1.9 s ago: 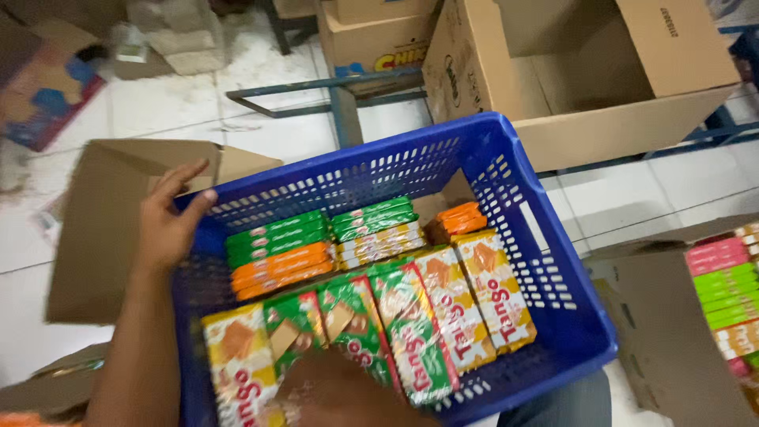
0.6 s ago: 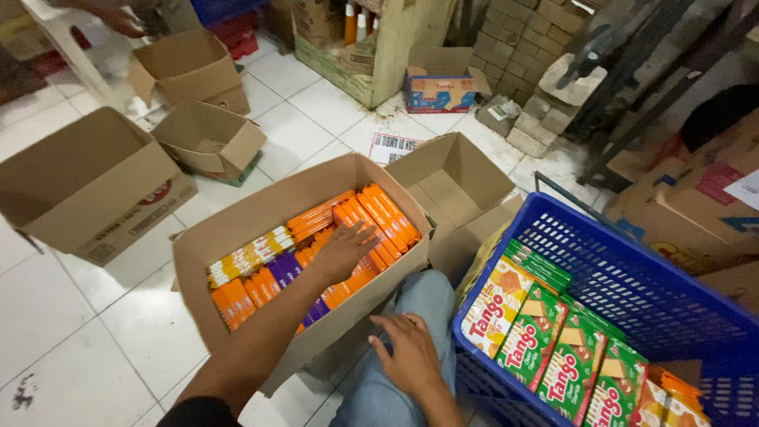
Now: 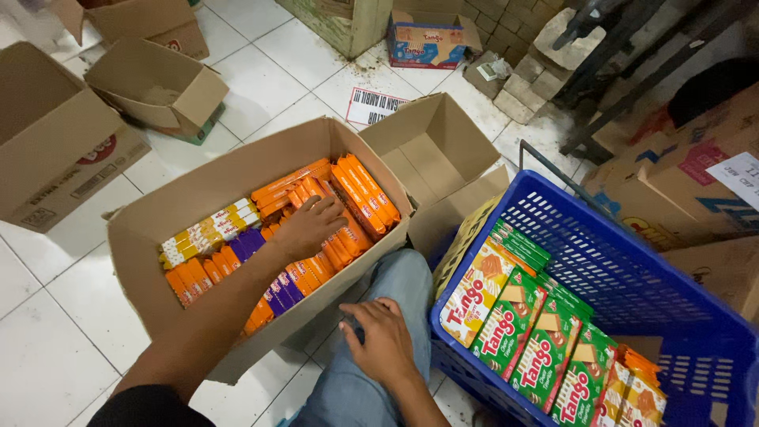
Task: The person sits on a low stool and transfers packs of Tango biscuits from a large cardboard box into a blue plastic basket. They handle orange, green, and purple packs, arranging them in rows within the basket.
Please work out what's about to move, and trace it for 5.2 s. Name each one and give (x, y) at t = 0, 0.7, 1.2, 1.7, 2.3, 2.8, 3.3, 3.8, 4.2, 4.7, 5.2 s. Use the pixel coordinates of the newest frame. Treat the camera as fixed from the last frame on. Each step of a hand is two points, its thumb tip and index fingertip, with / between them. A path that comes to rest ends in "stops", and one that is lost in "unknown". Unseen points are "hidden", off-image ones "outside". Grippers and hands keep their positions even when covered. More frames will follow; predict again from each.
stack of orange Tango packs: (330, 221) (287, 184) (539, 289) (724, 348) (637, 357) (606, 342) (632, 356) (649, 350) (638, 344) stops
left hand: (318, 244)/(345, 224) (280, 173)/(275, 163) (528, 322)/(570, 290) (679, 278)/(694, 228) (571, 239)/(582, 202) (577, 240)/(588, 203) (574, 241)/(586, 204) (579, 235)/(588, 206) (559, 264)/(572, 234) (516, 324)/(533, 292) (391, 390)/(407, 350)
right hand: (342, 324)/(341, 310) (346, 367)/(343, 336) (598, 426)/(708, 410) outside (681, 358)/(677, 332) (638, 348)/(653, 323) (627, 347)/(624, 329) (649, 346)/(655, 335) (611, 402)/(635, 394) (593, 426)/(617, 395) (534, 376)/(549, 357)

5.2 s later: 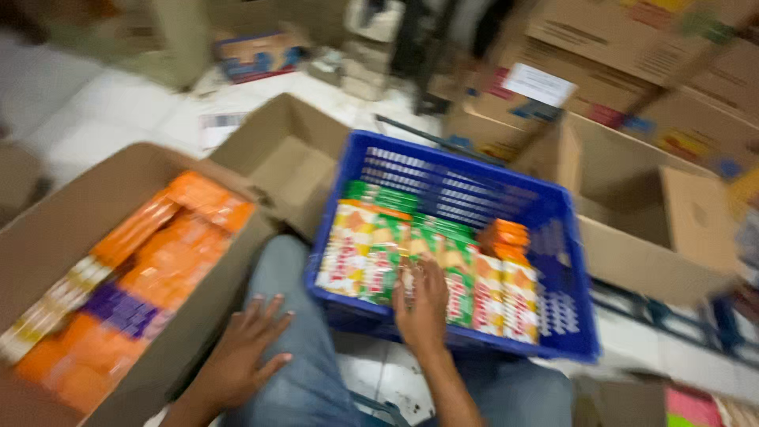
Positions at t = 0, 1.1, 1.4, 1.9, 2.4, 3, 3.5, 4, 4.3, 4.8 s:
stack of orange Tango packs: (211, 199) (211, 206) (190, 188) (299, 144) (468, 171) (449, 223) (450, 220) stops
left hand: (289, 358)/(293, 316) (208, 223)/(224, 199) (182, 196)/(188, 175) (305, 173)/(282, 121) (420, 160)/(415, 120) (394, 161)/(395, 137) (394, 160)/(395, 139) (395, 162)/(396, 141) (395, 158)/(395, 137) (374, 131)/(378, 124)
right hand: (399, 283)/(405, 261) (230, 284)/(193, 255) (230, 290)/(195, 256) (321, 223)/(366, 184) (480, 193)/(494, 153) (454, 231)/(450, 204) (455, 219)/(439, 203) (433, 216)/(426, 200) (440, 217)/(432, 198) (388, 240)/(380, 227)

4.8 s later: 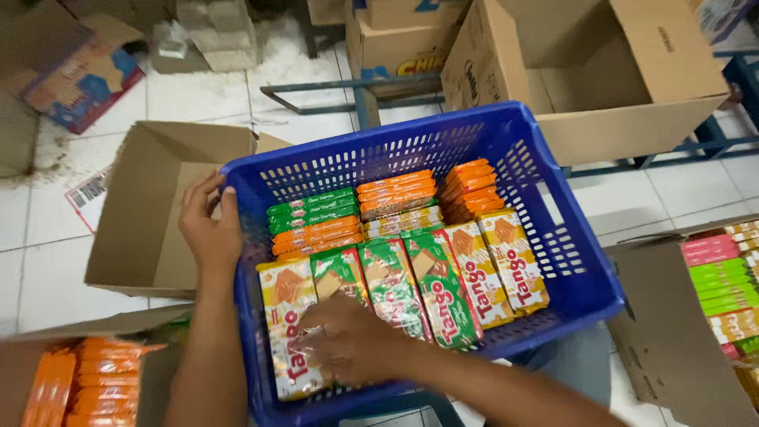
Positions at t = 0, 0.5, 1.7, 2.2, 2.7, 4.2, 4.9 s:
stack of yellow Tango packs: outside outside outside outside outside (334, 261) (399, 214)
left hand: (227, 190)/(226, 177) outside outside outside outside (348, 290)/(302, 239) (277, 222)/(258, 182)
right hand: (313, 364)/(294, 350) outside/(274, 417) outside outside outside (357, 301)/(326, 185) (416, 229)/(389, 196)

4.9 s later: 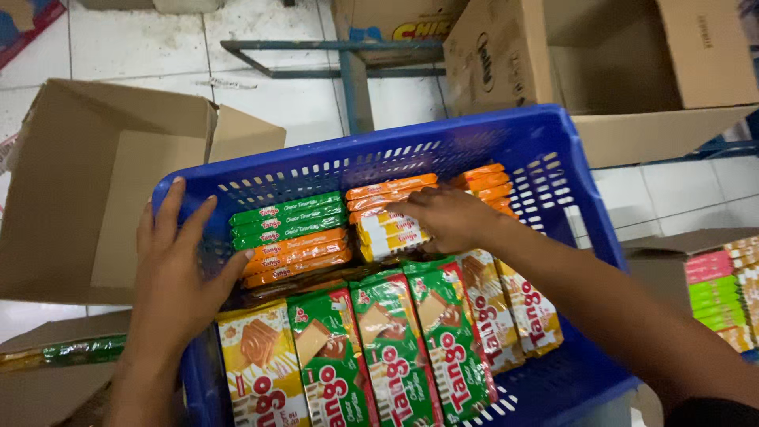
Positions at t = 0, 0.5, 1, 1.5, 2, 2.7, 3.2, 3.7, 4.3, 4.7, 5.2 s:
left hand: (242, 256)/(213, 200) (249, 251)/(221, 201) (249, 251)/(224, 201) (246, 254)/(219, 199) (217, 249)/(186, 207) outside outside outside outside outside outside
right hand: (420, 249)/(389, 207) (397, 231)/(377, 216) (387, 240)/(359, 231) (395, 246)/(359, 228) (499, 323)/(488, 317) outside outside outside outside outside outside

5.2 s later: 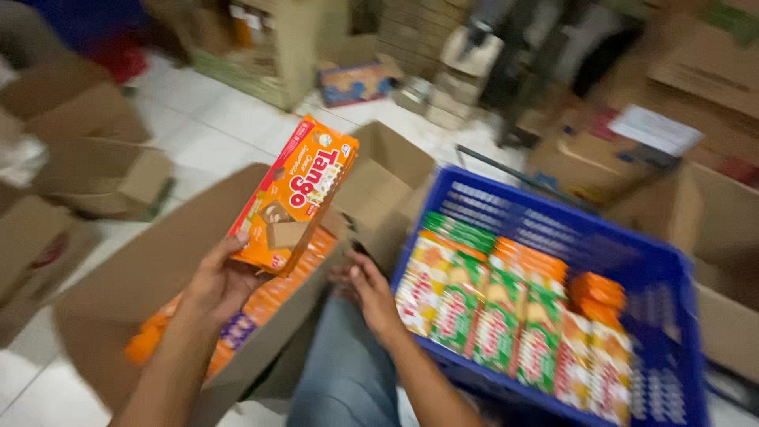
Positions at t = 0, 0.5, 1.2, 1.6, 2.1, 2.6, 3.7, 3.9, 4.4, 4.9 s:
stack of orange Tango packs: (294, 195) (559, 240) (468, 216) (469, 221) stops
stack of orange Tango packs: (146, 373) (146, 373) (146, 373) (146, 373) (146, 373) (146, 373) (146, 373) (146, 373) (146, 373) (131, 386)
left hand: (245, 239)/(261, 230) (476, 222)/(461, 212) (455, 178)/(444, 175) (456, 177)/(445, 172) (456, 182)/(444, 172) (446, 174)/(426, 160) (181, 334)/(191, 309) (151, 317)/(154, 307) (160, 331)/(162, 333) (146, 334)/(160, 327)
right hand: (353, 269)/(347, 254) (562, 245)/(584, 236) (468, 226)/(464, 202) (459, 231)/(447, 210) (460, 227)/(448, 204) (417, 244)/(416, 222) (353, 301)/(353, 281) (252, 343)/(246, 317) (233, 361)/(223, 346) (236, 362)/(227, 351)

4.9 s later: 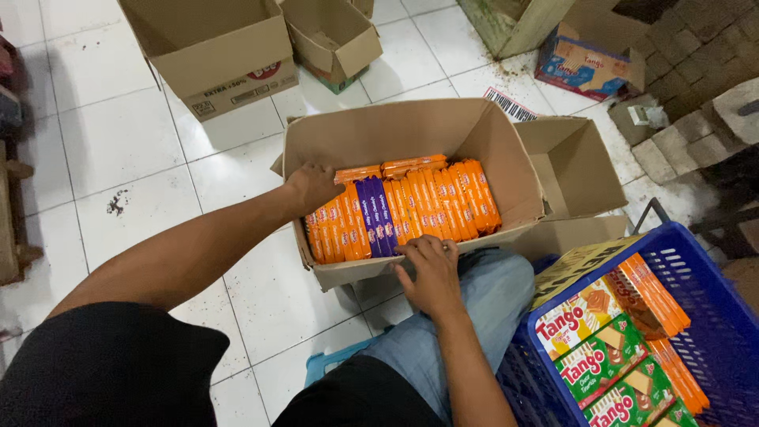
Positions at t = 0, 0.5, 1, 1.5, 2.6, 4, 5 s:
stack of orange Tango packs: (323, 228) (353, 230) (577, 237) outside (668, 297) (672, 300) (681, 320)
left hand: (327, 190)/(336, 191) (339, 226)/(357, 200) (513, 194)/(527, 158) (745, 374)/outside (623, 286)/(645, 254) (618, 286)/(646, 256) (486, 345)/(509, 314)
right hand: (397, 266)/(396, 253) (402, 269)/(404, 251) (532, 297)/(587, 279) (732, 390)/outside (624, 316)/(641, 291) (635, 322)/(627, 285) (548, 305)/(557, 285)

